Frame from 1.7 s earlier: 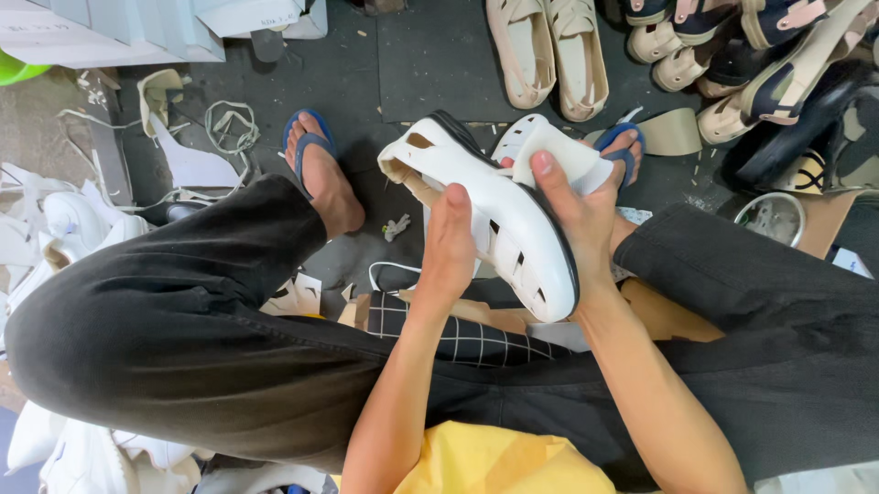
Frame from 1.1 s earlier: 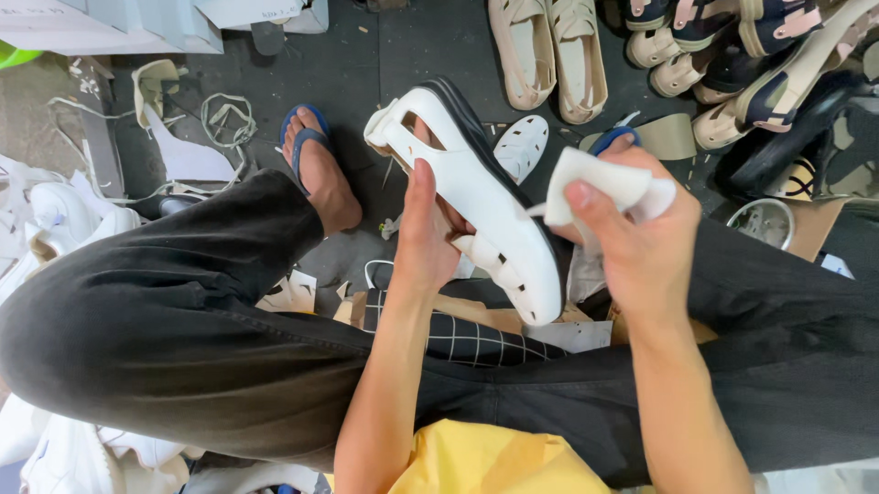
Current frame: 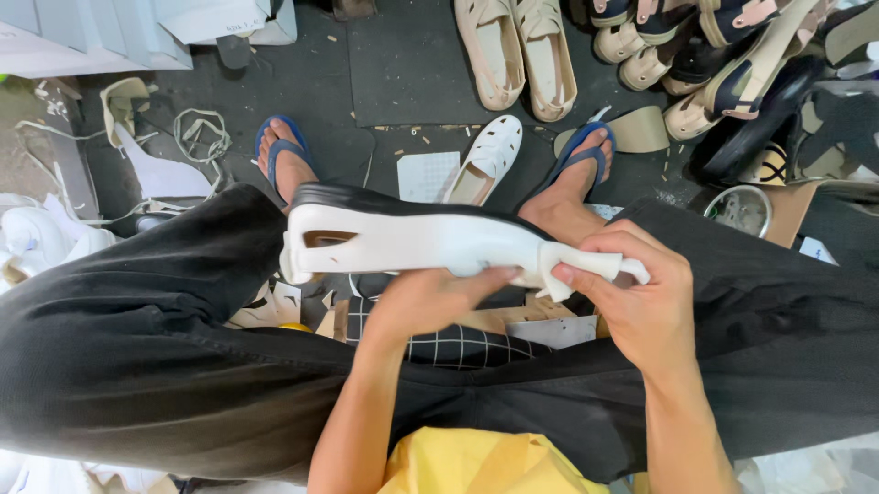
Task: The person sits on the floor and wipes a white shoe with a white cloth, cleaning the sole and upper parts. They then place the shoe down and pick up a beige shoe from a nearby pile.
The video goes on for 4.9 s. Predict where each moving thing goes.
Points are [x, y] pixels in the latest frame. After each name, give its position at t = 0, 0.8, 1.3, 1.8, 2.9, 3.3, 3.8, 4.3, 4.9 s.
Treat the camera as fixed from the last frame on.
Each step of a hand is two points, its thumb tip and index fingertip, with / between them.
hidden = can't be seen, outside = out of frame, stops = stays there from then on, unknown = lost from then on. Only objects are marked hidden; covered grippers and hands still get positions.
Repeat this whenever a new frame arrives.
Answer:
white cutout shoe with black sole: [419, 236] [427, 252] [414, 248] [414, 251] [402, 275] [420, 277] stops
white wiping cloth: [584, 266] [563, 245] [584, 233] [654, 233] [590, 257] [577, 271] [613, 238] [571, 261] [588, 246]
left hand: [514, 290]/[501, 277] [498, 275]/[486, 231] [484, 264]/[503, 230] [489, 276]/[488, 244] [488, 288]/[488, 268] [500, 280]/[503, 250] [502, 272]/[502, 246] [492, 279]/[504, 251] [501, 280]/[503, 254]
right hand: [556, 273]/[574, 277] [531, 250]/[551, 246] [549, 244]/[569, 237] [616, 242]/[638, 231] [551, 262]/[576, 256] [536, 267]/[566, 265] [580, 231]/[599, 244] [537, 256]/[565, 257] [555, 238]/[577, 245]

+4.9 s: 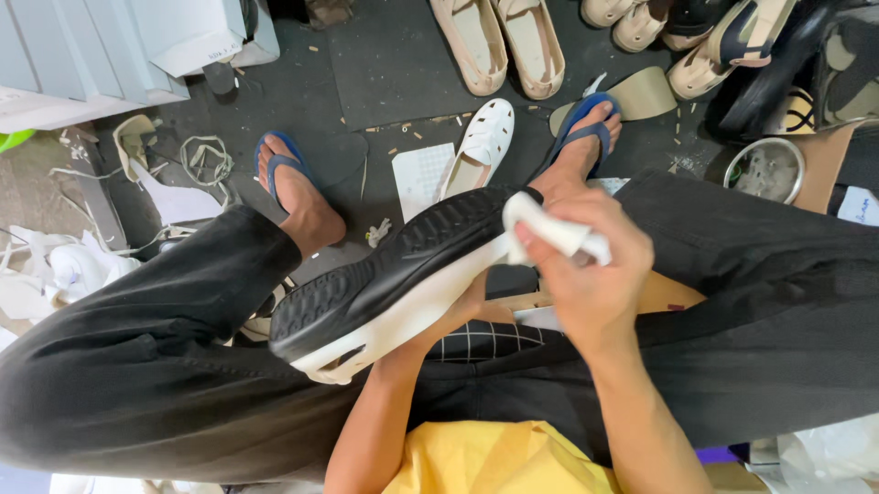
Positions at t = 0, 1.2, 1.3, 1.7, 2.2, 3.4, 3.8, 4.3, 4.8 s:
white cutout shoe with black sole: [405, 281] [398, 261] [407, 236] [470, 223] [481, 230] [469, 188] [450, 169] [461, 165] [450, 160]
white wiping cloth: [552, 231] [632, 188] [624, 185] [550, 239] [547, 254] [529, 237] [520, 204] [509, 215] [490, 243]
left hand: [486, 271]/[486, 245] [464, 265]/[455, 230] [473, 243]/[446, 216] [457, 237]/[466, 194] [465, 236]/[481, 207] [417, 198]/[468, 169] [432, 254]/[449, 152] [398, 281]/[435, 163] [380, 269]/[419, 164]
right hand: [518, 226]/[540, 231] [610, 189]/[630, 189] [592, 182]/[617, 163] [507, 246]/[535, 228] [500, 251]/[535, 245] [510, 236]/[504, 221] [491, 203]/[507, 193] [474, 224]/[492, 208] [464, 256]/[478, 249]

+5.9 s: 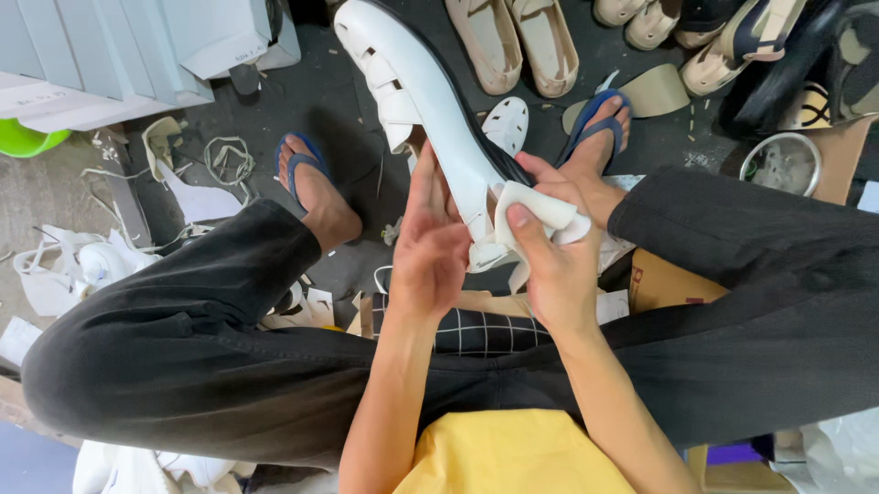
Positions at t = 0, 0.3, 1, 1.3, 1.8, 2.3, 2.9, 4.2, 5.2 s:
white cutout shoe with black sole: [439, 137] [434, 132] [449, 116] [451, 111] [447, 109] [455, 101] [445, 112] [434, 118] [434, 117]
white wiping cloth: [541, 214] [542, 197] [522, 179] [523, 172] [498, 220] [530, 177] [547, 249] [529, 273] [536, 243]
left hand: [464, 242]/[437, 150] [493, 244]/[464, 161] [506, 229]/[490, 170] [505, 228]/[490, 170] [496, 228]/[493, 173] [498, 232]/[489, 174] [500, 247]/[482, 192] [504, 263]/[480, 208] [502, 254]/[488, 201]
right hand: [516, 212]/[524, 209] [511, 198]/[518, 189] [501, 180]/[515, 173] [506, 168]/[516, 167] [475, 214]/[490, 212] [517, 173]/[523, 171] [518, 248]/[522, 231] [499, 259]/[499, 249] [507, 233]/[509, 225]

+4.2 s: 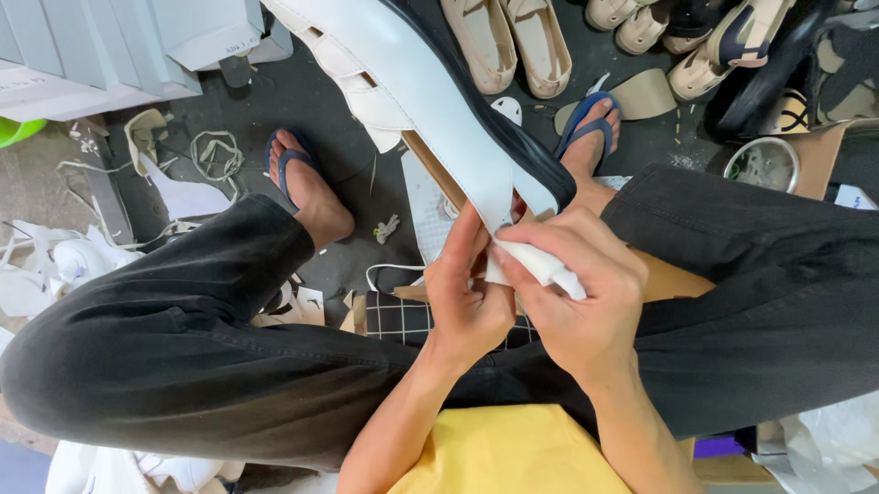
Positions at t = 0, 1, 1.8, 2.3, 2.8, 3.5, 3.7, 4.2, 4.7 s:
white cutout shoe with black sole: [439, 110] [439, 109] [445, 100] [456, 101] [452, 102] [456, 101] [457, 102] [469, 103] [466, 103]
white wiping cloth: [536, 265] [542, 236] [538, 227] [546, 228] [539, 225] [545, 228] [544, 227] [550, 227] [557, 228]
left hand: [507, 256]/[485, 201] [505, 248]/[492, 194] [493, 230]/[480, 180] [506, 232]/[489, 181] [496, 235]/[486, 184] [500, 233]/[488, 184] [499, 235]/[490, 186] [504, 240]/[504, 186] [500, 239]/[498, 185]
right hand: [505, 252]/[506, 241] [513, 225]/[515, 218] [510, 197]/[511, 195] [526, 203]/[524, 208] [510, 197]/[513, 202] [517, 199]/[519, 202] [515, 199]/[517, 205] [530, 200]/[525, 213] [525, 200]/[528, 208]

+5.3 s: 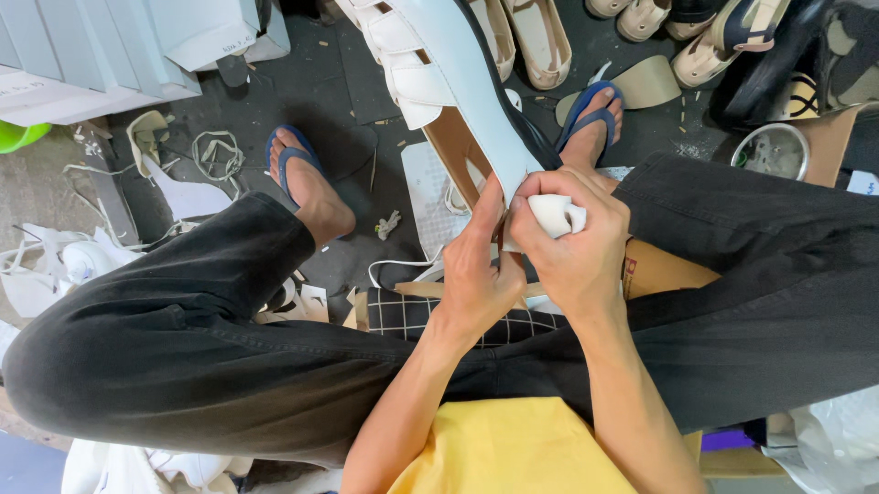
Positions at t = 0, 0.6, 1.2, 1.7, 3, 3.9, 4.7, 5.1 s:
white cutout shoe with black sole: [463, 96] [467, 94] [453, 97] [460, 93] [478, 201] [490, 199] [510, 214] [501, 218]
white wiping cloth: [552, 215] [579, 227] [556, 213] [556, 199] [524, 228] [529, 230] [533, 222] [599, 196]
left hand: [502, 233]/[500, 179] [513, 229]/[493, 170] [507, 231]/[493, 178] [511, 228]/[490, 177] [472, 241]/[491, 206] [480, 247]/[501, 209] [483, 250]/[487, 181] [481, 254]/[483, 179]
right hand: [518, 198]/[521, 206] [551, 214]/[551, 222] [519, 192]/[542, 193] [526, 176]/[549, 176] [493, 224]/[498, 221] [504, 223]/[509, 225] [510, 210]/[508, 214] [573, 195]/[584, 186]

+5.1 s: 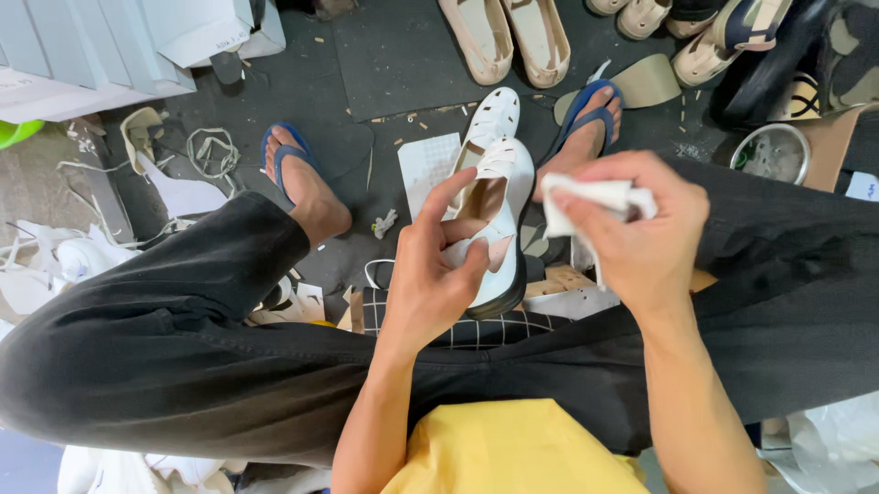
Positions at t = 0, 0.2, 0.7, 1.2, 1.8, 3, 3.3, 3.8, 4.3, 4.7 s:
white cutout shoe with black sole: [494, 222] [491, 216] [472, 201] [504, 223] [467, 184] [489, 206] [487, 207] [492, 206] [498, 198] [492, 197]
white wiping cloth: [593, 202] [538, 244] [531, 232] [559, 226] [532, 242] [551, 240] [543, 236] [551, 230] [549, 234] [592, 227]
left hand: [473, 259]/[476, 183] [473, 258]/[477, 187] [471, 250]/[476, 179] [479, 258]/[474, 180] [473, 252]/[479, 178] [484, 260]/[473, 190] [486, 258]/[472, 190] [486, 256]/[474, 190] [482, 247]/[477, 184] [475, 218]/[451, 191]
right hand: [567, 200]/[578, 192] [511, 235]/[508, 235] [503, 223]/[508, 224] [520, 216]/[543, 218] [508, 217]/[513, 231] [519, 230]/[528, 238] [517, 231]/[525, 236] [521, 236]/[530, 236] [508, 230]/[523, 229] [563, 214]/[581, 214]

